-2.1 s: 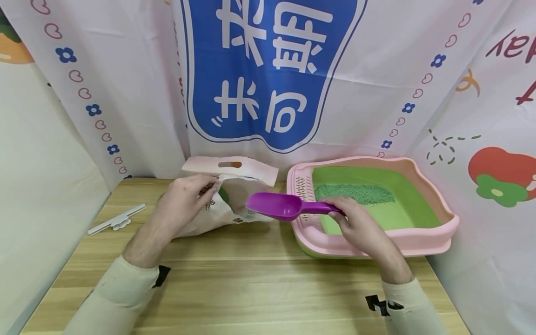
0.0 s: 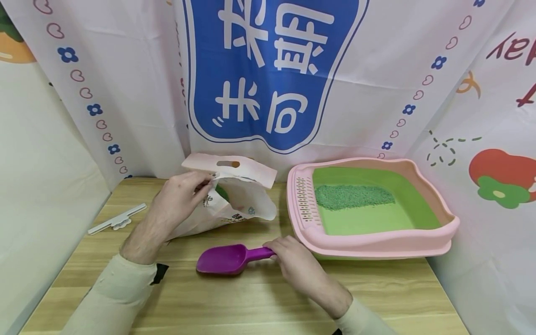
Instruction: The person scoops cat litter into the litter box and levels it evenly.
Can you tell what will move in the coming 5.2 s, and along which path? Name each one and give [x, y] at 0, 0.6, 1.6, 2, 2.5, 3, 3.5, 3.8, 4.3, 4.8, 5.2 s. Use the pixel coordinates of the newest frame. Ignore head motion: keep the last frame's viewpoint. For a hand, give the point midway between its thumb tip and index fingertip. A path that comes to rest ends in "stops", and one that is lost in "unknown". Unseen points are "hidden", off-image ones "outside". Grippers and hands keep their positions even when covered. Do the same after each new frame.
white and pink cat litter bag: [224, 200] [224, 200] [224, 200] [224, 198] [224, 194] [230, 184] [232, 180] [234, 183] [230, 182] [234, 184] [238, 184]
left hand: [206, 184] [206, 183] [205, 181] [201, 179] [195, 173] [194, 160] [199, 145] [198, 145] [199, 147] [196, 155] [193, 172]
right hand: [261, 251] [255, 250] [262, 192] [258, 188] [258, 182] [266, 170] [266, 160] [260, 169] [256, 172] [267, 163] [273, 160]

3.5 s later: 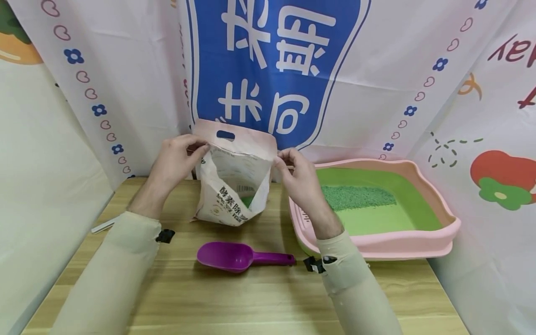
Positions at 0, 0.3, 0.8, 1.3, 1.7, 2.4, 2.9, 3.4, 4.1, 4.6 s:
white and pink cat litter bag: [234, 180] [235, 183] [232, 182] [236, 184] [240, 184] [239, 183] [239, 185] [238, 188] [237, 194] [238, 194]
left hand: [201, 146] [200, 145] [201, 147] [199, 155] [196, 172] [178, 168] [179, 165] [179, 167] [198, 173] [201, 183]
right hand: [268, 161] [262, 169] [258, 173] [269, 163] [274, 160] [283, 163] [282, 163] [263, 178] stops

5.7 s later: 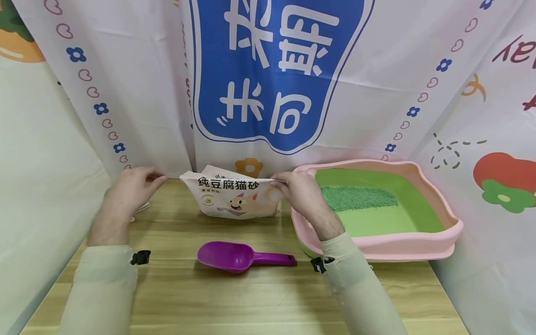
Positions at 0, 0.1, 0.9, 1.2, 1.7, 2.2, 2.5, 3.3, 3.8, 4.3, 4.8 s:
white bag clip: [137, 211] [137, 211] [131, 212] [131, 213] [131, 214] [131, 214] [133, 212] [132, 205] [141, 193] [151, 179] [162, 167]
left hand: [160, 177] [155, 181] [122, 212] [121, 218] [121, 219] [121, 221] [120, 220] [123, 206] [134, 194] [147, 180] [155, 168]

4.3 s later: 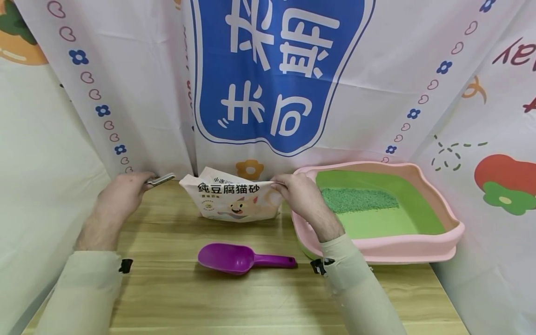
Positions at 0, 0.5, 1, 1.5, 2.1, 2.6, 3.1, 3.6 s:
white bag clip: [153, 182] [167, 173] [181, 175] [205, 186] [218, 190] [221, 193] [215, 190] hidden
left hand: [148, 182] [156, 170] [169, 171] [189, 178] [202, 184] [212, 193] [208, 188] unknown
right hand: [264, 185] [264, 185] [263, 185] [263, 185] [263, 185] [261, 187] [255, 193] unknown

